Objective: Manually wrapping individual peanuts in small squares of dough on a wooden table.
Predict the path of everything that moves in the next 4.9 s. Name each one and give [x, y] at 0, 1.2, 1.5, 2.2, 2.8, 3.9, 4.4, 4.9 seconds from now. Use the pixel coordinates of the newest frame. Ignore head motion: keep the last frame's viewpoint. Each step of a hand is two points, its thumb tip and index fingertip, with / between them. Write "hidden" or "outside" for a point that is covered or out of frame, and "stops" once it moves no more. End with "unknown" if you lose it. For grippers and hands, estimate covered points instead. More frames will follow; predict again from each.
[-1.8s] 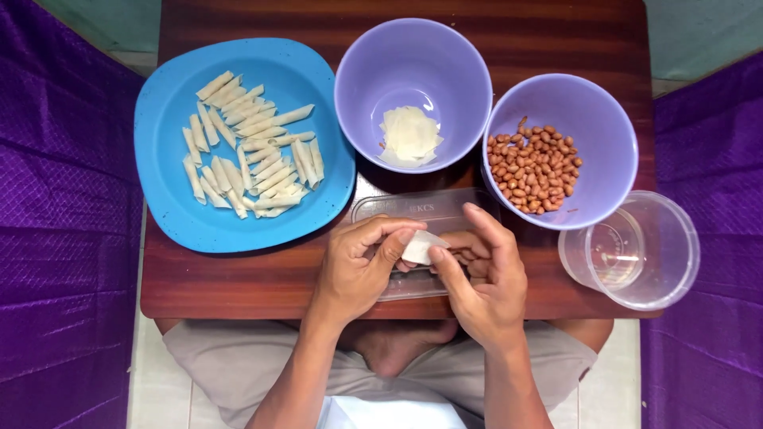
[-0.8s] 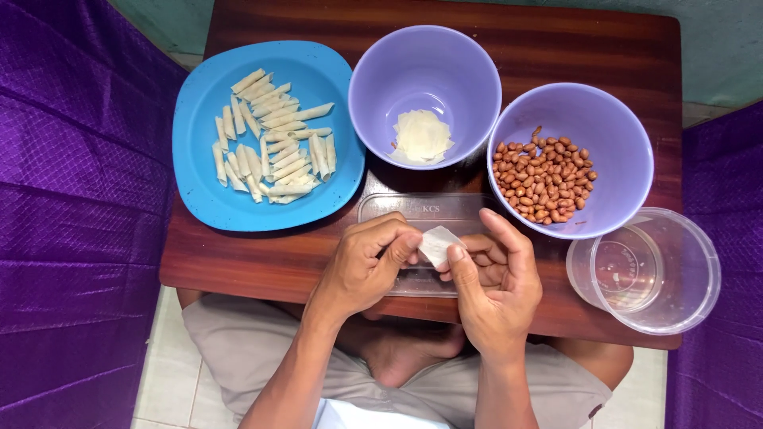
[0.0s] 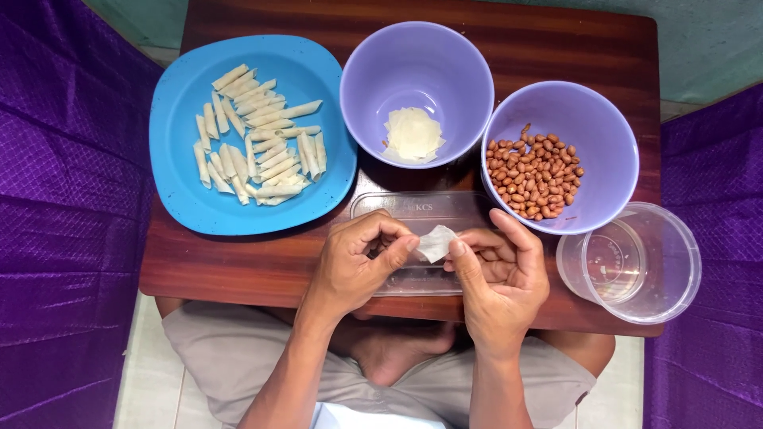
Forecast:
small white dough wrapper: [435, 243] [418, 262] [423, 260] [406, 258] [419, 245] hidden hidden hidden
left hand: [416, 243]/[410, 249] [383, 221]/[384, 259] [378, 241]/[389, 273] [390, 265]/[396, 259] [390, 257]/[401, 249] [496, 215]/[508, 176] [491, 221]/[507, 180] [490, 220]/[505, 184]
right hand: [456, 251]/[495, 214] [439, 248]/[430, 215] [437, 260]/[435, 233] [413, 265]/[421, 230] [470, 268]/[463, 274] [615, 160]/[607, 156] [581, 155]/[567, 125] [569, 180]/[568, 176]

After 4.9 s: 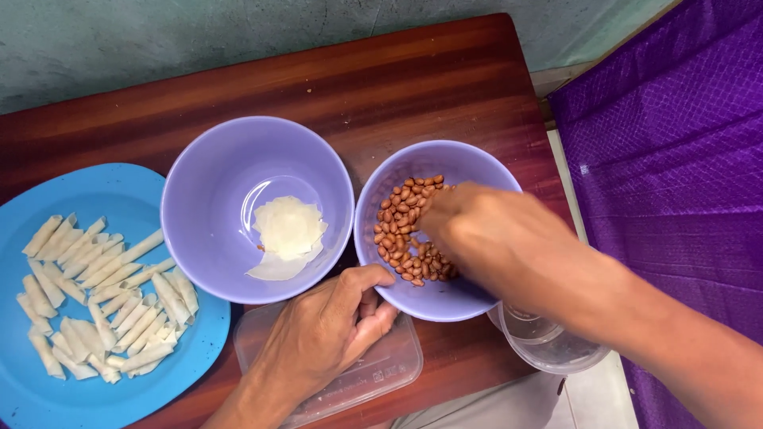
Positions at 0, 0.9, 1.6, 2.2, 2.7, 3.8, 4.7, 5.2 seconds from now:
left hand: [388, 312]/[385, 276] [387, 313]/[384, 277] [387, 316]/[386, 280] [384, 316]/[384, 282] [388, 316]/[388, 284] [317, 400]/[318, 387] [312, 394]/[315, 387] [304, 393]/[312, 386]
right hand: [452, 247]/[449, 243] [438, 261]/[435, 263] [421, 251]/[431, 256] [446, 280]/[447, 282] [433, 274]/[445, 288] [329, 396]/[320, 396] [321, 397]/[316, 398] [322, 392]/[320, 387]

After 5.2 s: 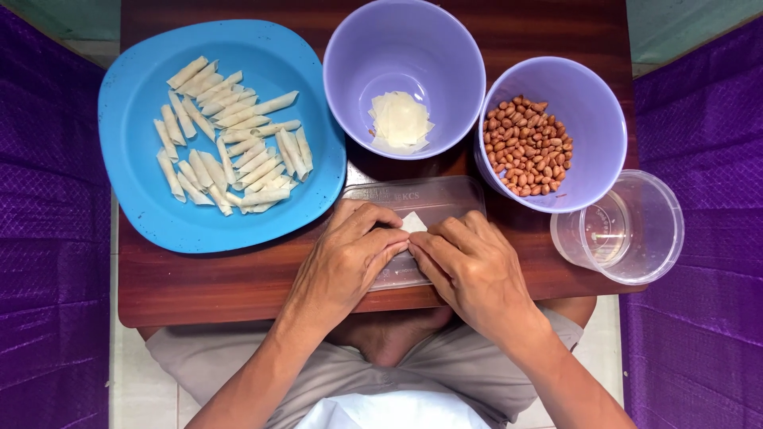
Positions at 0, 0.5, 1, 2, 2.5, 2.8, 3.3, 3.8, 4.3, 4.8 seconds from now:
small white dough wrapper: [412, 225] [410, 224] [409, 223] [410, 223] [409, 222] [408, 220] [407, 219] [406, 223] [415, 241] [443, 270]
left hand: [402, 242]/[407, 241] [404, 244]/[403, 241] [405, 242]/[405, 240] [407, 241]/[404, 239] [405, 238]/[403, 236] [404, 237]/[402, 235] [404, 235]/[401, 233] [402, 235]/[402, 232] [380, 228]/[394, 213] [442, 279]/[452, 259]
right hand: [418, 243]/[415, 241] [419, 244]/[413, 238] [417, 239]/[414, 237] [421, 240]/[414, 239] [418, 235]/[414, 235] [418, 233]/[413, 231] [417, 230]/[413, 228] [415, 234]/[414, 234] [426, 240]/[421, 242] [445, 258]/[440, 279]

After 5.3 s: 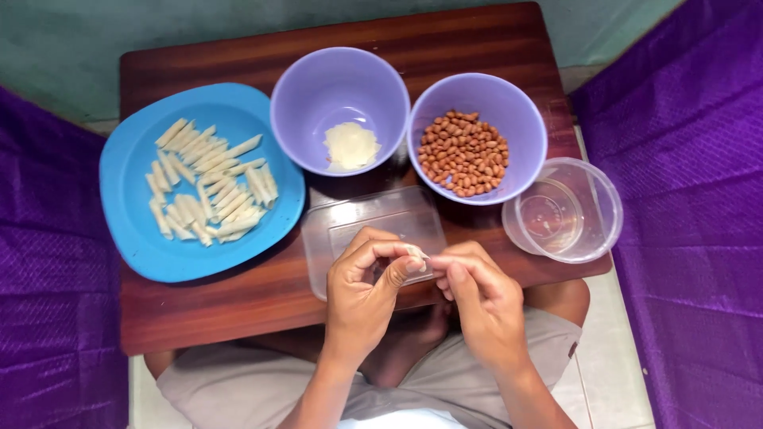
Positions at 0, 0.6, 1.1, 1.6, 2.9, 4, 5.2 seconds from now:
small white dough wrapper: [416, 255] [512, 254] [510, 254] [509, 253] [508, 256] [506, 255] [503, 263]
left hand: [419, 261]/[418, 260] [523, 258]/[517, 257] [521, 256]/[514, 255] [517, 255]/[510, 257] [512, 255]/[512, 257] [509, 270]/[502, 259] [509, 277]/[497, 265]
right hand: [451, 269]/[429, 267] [582, 225]/[554, 228] [585, 223]/[560, 232] [603, 280]/[538, 255] [581, 282]/[536, 239] [524, 287]/[558, 256] [517, 285]/[555, 261]

